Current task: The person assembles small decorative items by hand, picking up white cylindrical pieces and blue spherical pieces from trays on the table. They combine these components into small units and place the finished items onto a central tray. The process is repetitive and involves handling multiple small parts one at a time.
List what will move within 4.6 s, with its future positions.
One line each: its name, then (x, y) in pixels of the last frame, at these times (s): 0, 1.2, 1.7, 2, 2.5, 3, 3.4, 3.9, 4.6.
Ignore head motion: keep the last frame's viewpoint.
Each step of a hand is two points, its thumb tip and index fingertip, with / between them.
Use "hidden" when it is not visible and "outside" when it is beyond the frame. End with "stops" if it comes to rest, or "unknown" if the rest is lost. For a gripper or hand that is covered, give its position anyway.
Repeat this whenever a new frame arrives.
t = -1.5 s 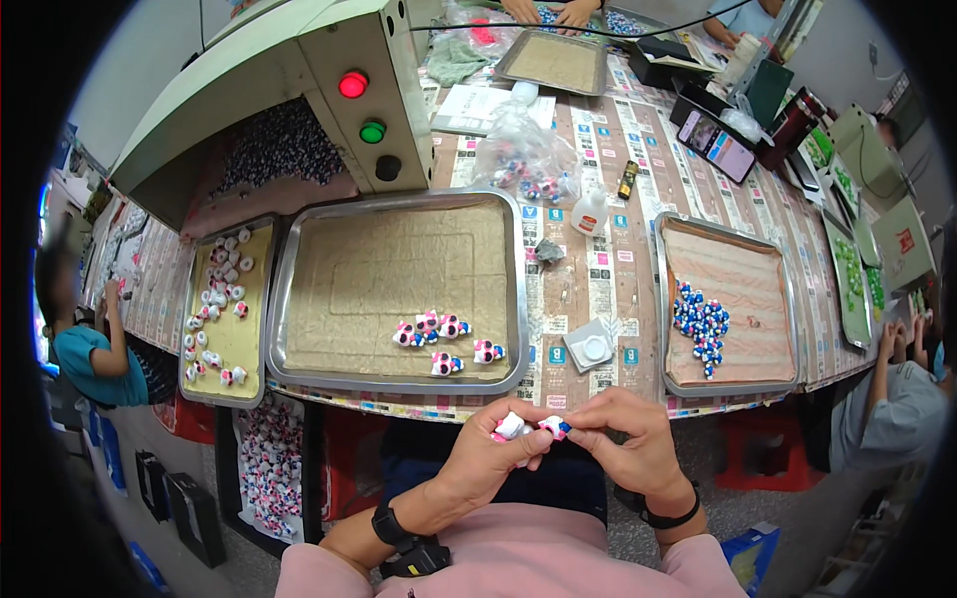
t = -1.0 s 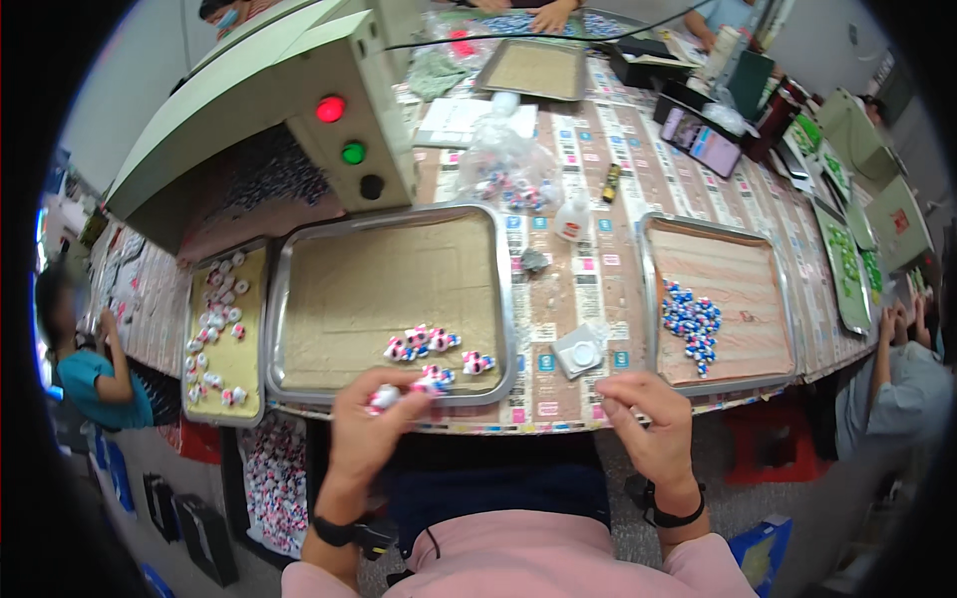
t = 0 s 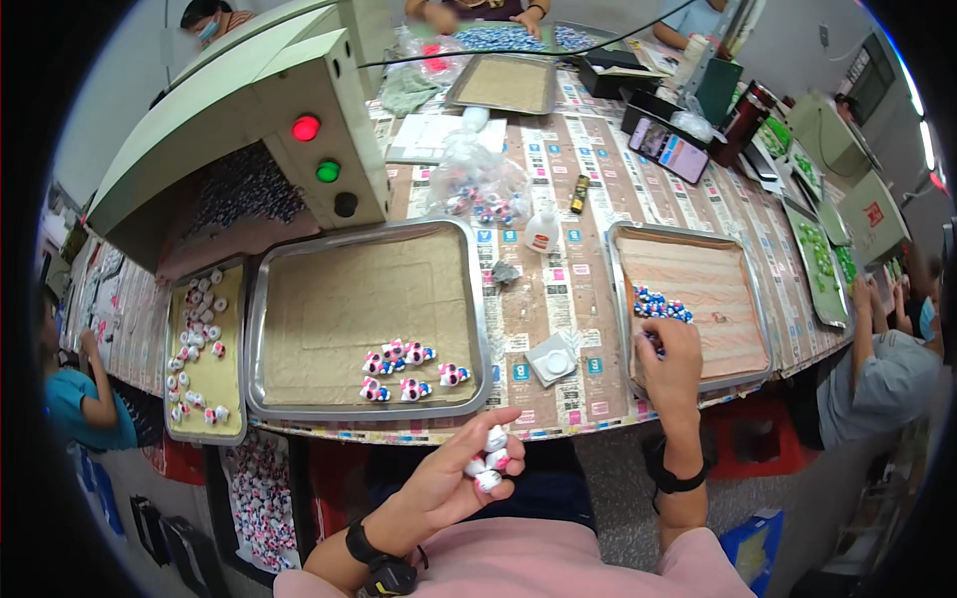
white and pink toy head: (496, 438) (512, 460) (509, 443) (514, 442) (513, 447) (428, 413) (324, 381) (338, 346) (338, 346)
small blue toy body: (652, 338) (561, 361) (546, 418) (532, 440) (526, 447) (447, 419) (339, 384) (349, 356) (349, 356)
small blue toy body: hidden hidden hidden hidden hidden hidden (648, 342) (648, 345) (621, 376)
left hand: (472, 419)/(517, 413) (507, 463)/(523, 440) (499, 442)/(517, 428) (500, 442)/(515, 428) (510, 451)/(512, 435) (432, 423)/(430, 404) (330, 388)/(322, 368) (417, 426)/(422, 421) (487, 430)/(514, 418)
right hand: (645, 340)/(649, 329) (569, 365)/(567, 354) (554, 426)/(555, 411) (542, 449)/(540, 430) (534, 454)/(532, 438) (545, 445)/(538, 425) (660, 360)/(658, 345) (653, 354)/(651, 335) (617, 383)/(617, 367)

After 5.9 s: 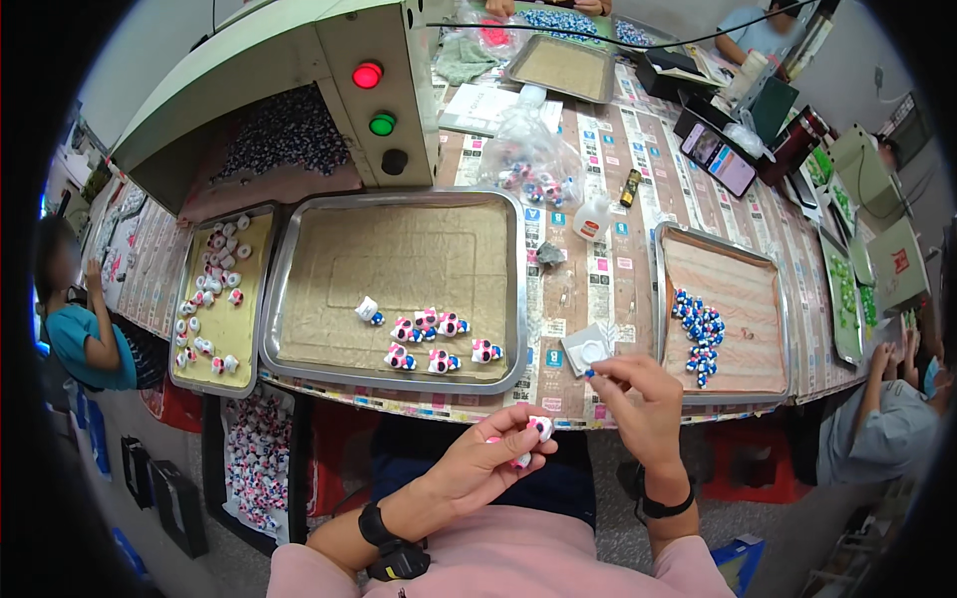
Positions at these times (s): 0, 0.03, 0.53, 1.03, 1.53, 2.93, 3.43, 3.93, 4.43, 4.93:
white and pink toy head: (540, 428) (538, 427) (544, 428) (542, 441) (358, 343) (376, 329) stops
small blue toy body: (589, 374) (584, 380) (561, 428) (555, 439) (370, 345) (379, 344) stops
small blue toy body: hidden hidden hidden hidden hidden (610, 359) (595, 352) (568, 418) (557, 431) (551, 431)
left hand: (527, 431)/(545, 416) (527, 430)/(544, 414) (533, 436)/(546, 412) (535, 448)/(543, 429) (360, 352)/(356, 329) (517, 423)/(539, 404) (527, 430)/(547, 412) (531, 425)/(549, 404) (529, 433)/(544, 415) (525, 433)/(540, 418)
right hand: (596, 381)/(598, 365) (594, 390)/(596, 373) (570, 435)/(569, 415) (566, 446)/(561, 426) (679, 382)/(681, 368) (618, 371)/(617, 354) (602, 359)/(601, 347) (581, 425)/(578, 407) (569, 438)/(565, 419) (559, 443)/(557, 422)

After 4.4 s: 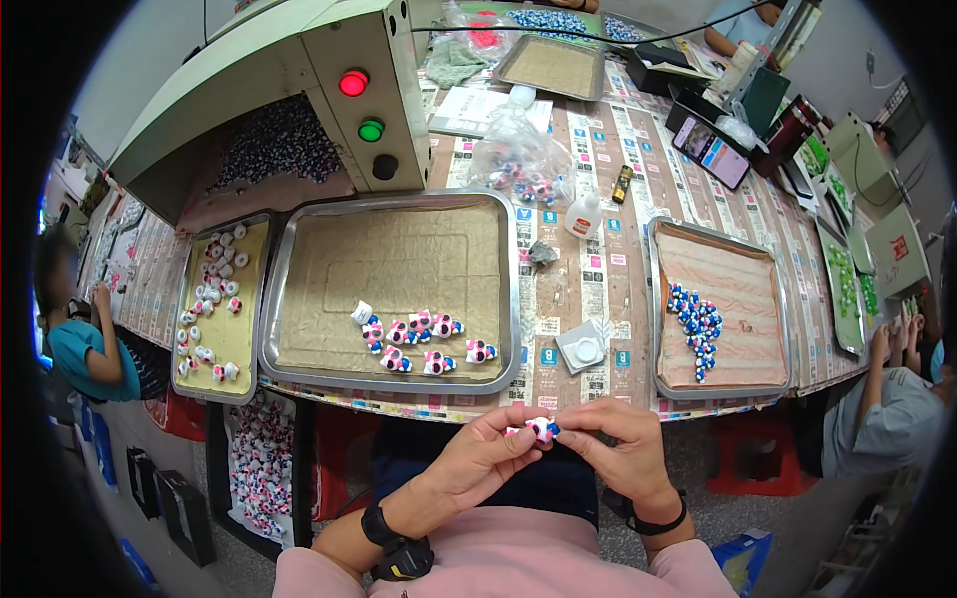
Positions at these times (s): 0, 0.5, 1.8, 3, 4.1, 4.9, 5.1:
white and pink toy head: (538, 429) (532, 430) (333, 354) stops
small blue toy body: (553, 429) (547, 430) (345, 361) stops
white and pink toy head: hidden hidden (500, 429) (532, 429) (541, 430) (351, 354) (351, 348)
small blue toy body: hidden hidden (696, 355) (593, 350) (554, 431) (364, 353) (359, 345)
left hand: (525, 431)/(540, 413) (521, 432)/(536, 416) (491, 428)/(505, 414) (525, 437)/(545, 415) (533, 434)/(546, 414) (366, 358)/(360, 341) (341, 353)/(332, 326)
right hand: (564, 436)/(560, 416) (555, 441)/(552, 420) (691, 365)/(693, 350) (600, 357)/(599, 343) (564, 437)/(561, 419) (579, 425)/(578, 410) (581, 421)/(578, 408)

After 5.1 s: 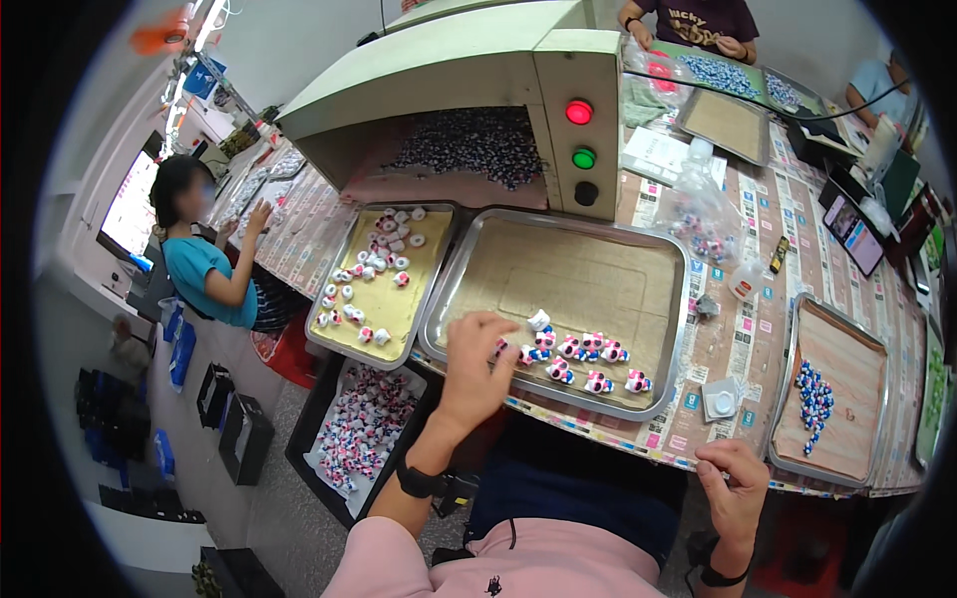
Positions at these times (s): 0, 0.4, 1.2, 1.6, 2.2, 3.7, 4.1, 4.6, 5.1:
small blue toy body: hidden hidden hidden hidden (797, 415) (727, 407) (726, 406) (686, 461) (671, 471)
handful of white and pink toy heads: hidden hidden (386, 281) (351, 289) (520, 391) (623, 481) (621, 479) (627, 469) (629, 461)
left hand: (505, 350)/(505, 324) (381, 278)/(344, 243) (390, 272)/(392, 258) (342, 265)/(355, 262) (520, 354)/(546, 346) (652, 463)/(674, 457) (653, 462)/(673, 454) (661, 459)/(673, 448) (659, 472)/(666, 460)
right hand: (700, 465)/(702, 452) (697, 472)/(700, 460) (700, 477)/(703, 466) (780, 455)/(782, 444) (798, 422)/(802, 410) (728, 417)/(733, 401) (727, 414)/(730, 403) (687, 473)/(693, 450) (672, 483)/(681, 465)

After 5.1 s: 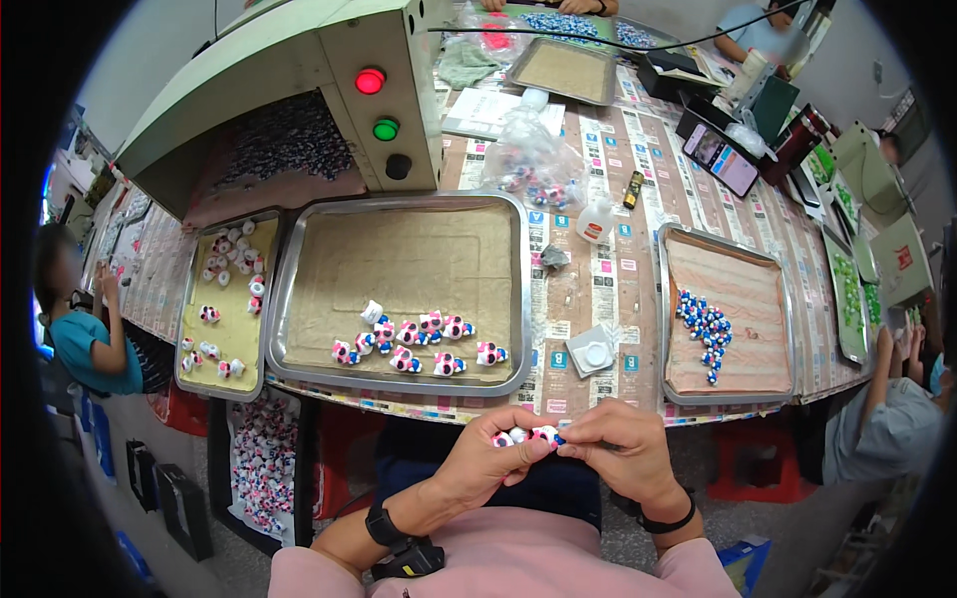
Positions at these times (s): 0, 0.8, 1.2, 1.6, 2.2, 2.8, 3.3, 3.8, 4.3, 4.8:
white and pink toy head: (544, 437) (370, 351) (374, 353) stops
small blue toy body: (558, 440) (385, 351) stops
white and pink toy head: hidden hidden (399, 386) (521, 436) (530, 426) (538, 423) (543, 430) (550, 434) stops
small blue toy body: hidden hidden (707, 345) (697, 349) (620, 374) (618, 367) (609, 359) (605, 357) (575, 424) (570, 431)
handful of white and pink toy heads: (510, 438) (350, 367) (380, 396) (490, 472) (496, 466) (503, 457) (507, 465) (511, 465) (514, 459) (514, 450)
left hand: (546, 444)/(551, 428) (369, 361)/(361, 346) (417, 390)/(417, 382) (515, 437)/(536, 418) (523, 429)/(540, 405) (521, 425)/(543, 403) (527, 427)/(552, 416) (537, 430)/(560, 416) (541, 429)/(560, 408) (543, 435)/(560, 418)
right hand: (564, 452)/(566, 432) (706, 385)/(708, 373) (707, 354)/(711, 337) (693, 358)/(698, 343) (623, 387)/(622, 366) (623, 379)/(622, 360) (617, 365)/(616, 350) (610, 361)/(608, 351) (583, 434)/(583, 417) (576, 442)/(578, 424)

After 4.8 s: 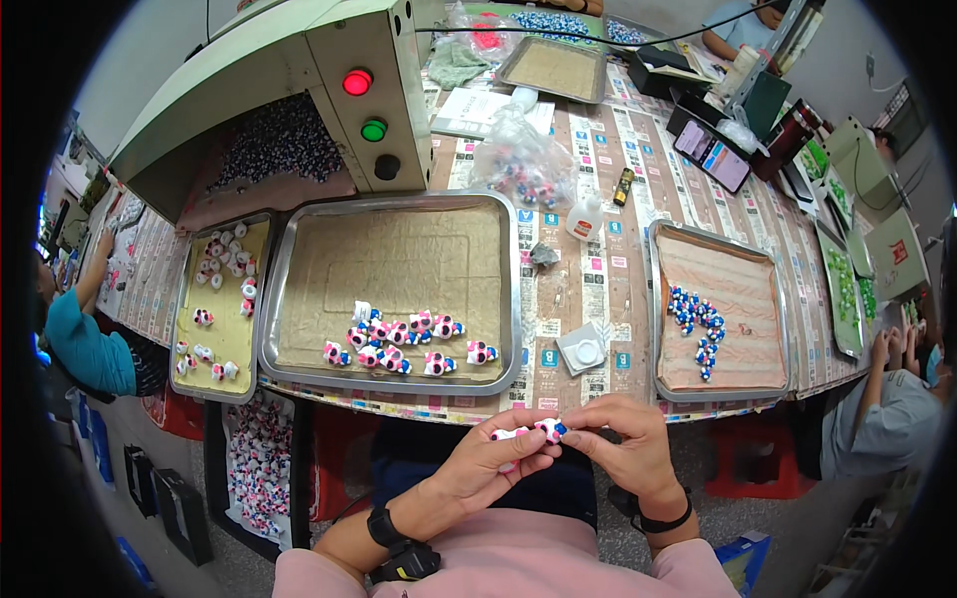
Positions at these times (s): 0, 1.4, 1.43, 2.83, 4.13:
white and pink toy head: hidden (428, 367) (434, 375) (545, 436) (539, 423)
small blue toy body: hidden (685, 332) (683, 330) (617, 403) (592, 355)
handful of white and pink toy heads: (505, 448) (435, 402) (443, 409) (519, 458) (513, 431)
left hand: (534, 433)/(551, 416) (426, 329)/(439, 370) (421, 329)/(449, 379) (531, 430)/(551, 418) (528, 428)/(544, 406)
right hand: (567, 440)/(568, 422) (696, 345)/(697, 333) (692, 342)/(693, 330) (623, 411)/(614, 390) (597, 363)/(596, 349)

